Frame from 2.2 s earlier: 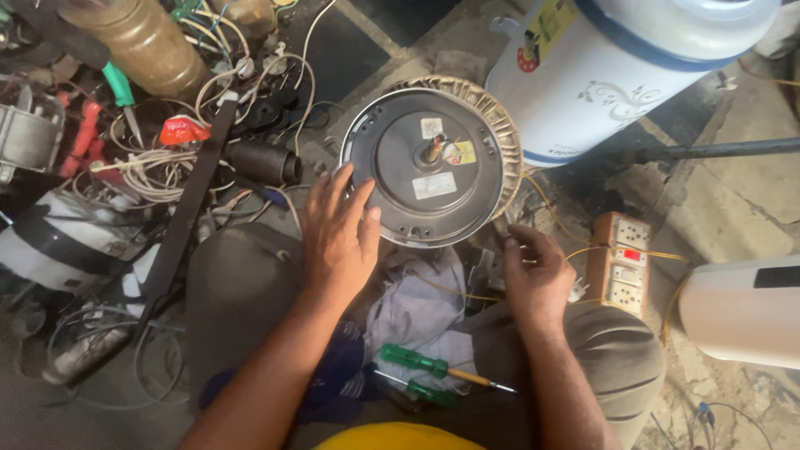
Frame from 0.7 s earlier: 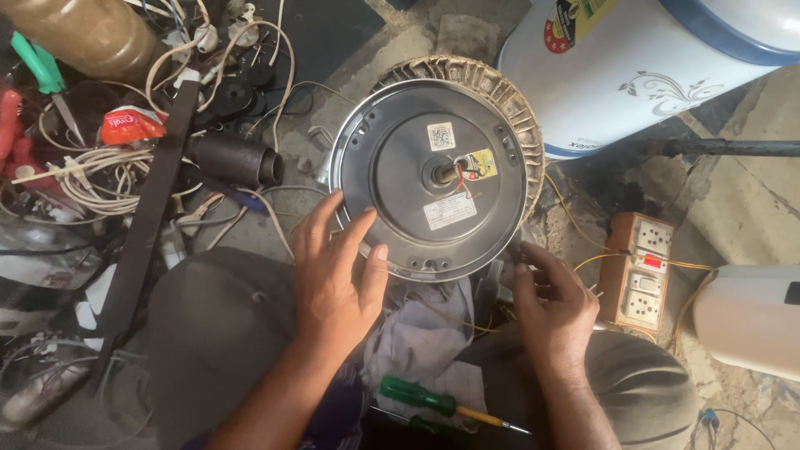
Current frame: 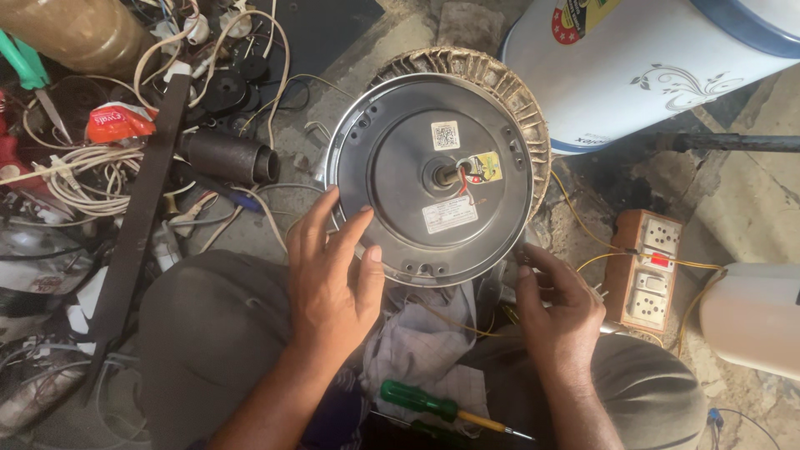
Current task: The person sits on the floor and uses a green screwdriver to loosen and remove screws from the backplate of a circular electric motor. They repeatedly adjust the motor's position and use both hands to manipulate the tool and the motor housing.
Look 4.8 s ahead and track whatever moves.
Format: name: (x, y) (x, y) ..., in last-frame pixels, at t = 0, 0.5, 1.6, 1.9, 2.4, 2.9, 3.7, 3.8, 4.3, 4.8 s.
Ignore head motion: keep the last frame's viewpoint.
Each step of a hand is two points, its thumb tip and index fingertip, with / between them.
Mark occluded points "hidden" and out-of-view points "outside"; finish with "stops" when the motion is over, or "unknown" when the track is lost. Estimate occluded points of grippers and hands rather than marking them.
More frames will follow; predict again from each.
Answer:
round grey electric motor: (431, 179) (428, 184) (424, 187) (426, 188) (432, 195) stops
green screwdriver with yellow-sleeved shaft: (449, 410) (449, 410) (449, 410) (449, 410) (413, 404) (530, 296) (511, 279) (512, 281) (489, 292) (490, 316)
small metal screw: hidden (513, 272) (442, 276) (421, 277) (424, 281) (419, 302) (424, 283) (425, 284) (421, 290) (426, 291)
right hand: (525, 270)/(531, 247) (505, 281)/(520, 261) (429, 288)/(428, 269) (433, 292)/(435, 277) (422, 413)/(424, 381) (537, 305)/(670, 282) (516, 288)/(608, 254) (514, 292)/(607, 259) (493, 309)/(553, 251) (485, 314)/(506, 266)

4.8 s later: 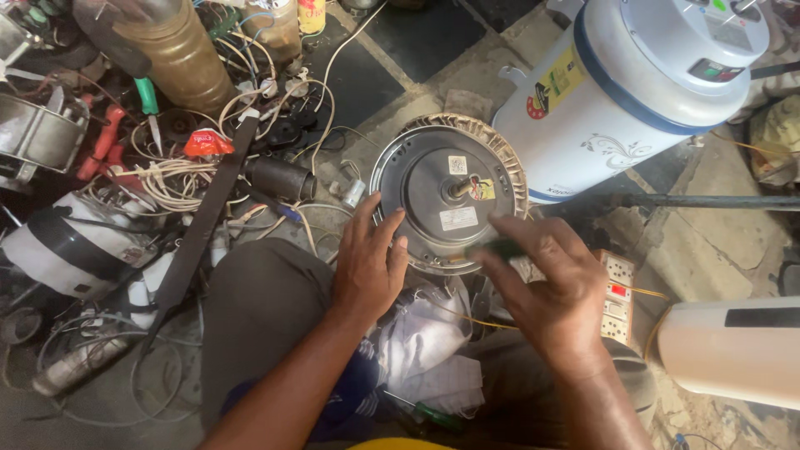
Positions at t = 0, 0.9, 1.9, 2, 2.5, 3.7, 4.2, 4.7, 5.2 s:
green screwdriver with yellow-sleeved shaft: (485, 251) (480, 245) (478, 247) (474, 246) (478, 268) (518, 258) (427, 391) (425, 416) (425, 416)
left hand: (403, 241)/(399, 210) (403, 240)/(400, 210) (412, 243)/(375, 198) (410, 241)/(373, 201) (413, 247)/(400, 229) (413, 238)/(398, 225) (399, 228)/(390, 221) (334, 213)/(329, 200) (326, 199)/(318, 196)
right hand: (482, 250)/(495, 207) (486, 256)/(510, 203) (485, 255)/(503, 203) (485, 260)/(498, 206) (486, 280)/(502, 246) (550, 273)/(590, 228) (417, 406)/(406, 365) (467, 323)/(468, 307) (521, 279)/(526, 268)

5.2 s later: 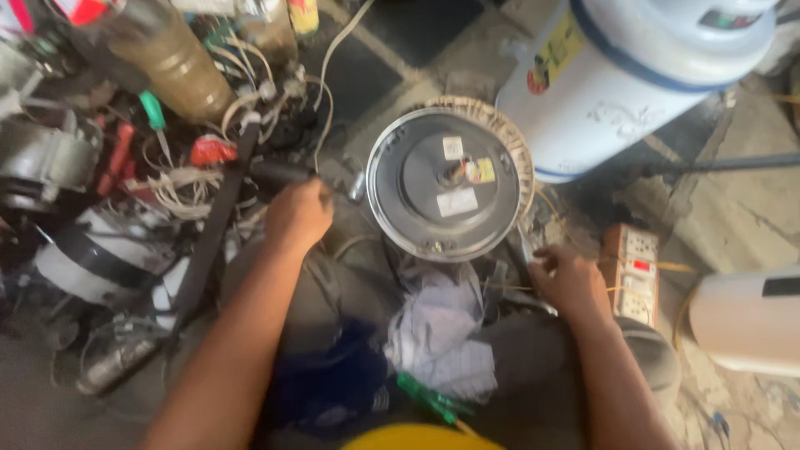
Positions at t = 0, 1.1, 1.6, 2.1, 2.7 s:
green screwdriver with yellow-sleeved shaft: (440, 405) (460, 416) (446, 395) (466, 370) (473, 394)
shiny metal tube tool: (530, 301) hidden hidden hidden (486, 347)
left hand: (330, 194)/(323, 191) (434, 419)/(423, 417) (421, 405)/(406, 395) (424, 399)/(425, 384) (421, 349)/(434, 298)
right hand: (534, 264)/(540, 253) (534, 265)/(536, 257) (534, 262)/(536, 255) (529, 257)/(529, 247) (550, 310)/(532, 315)

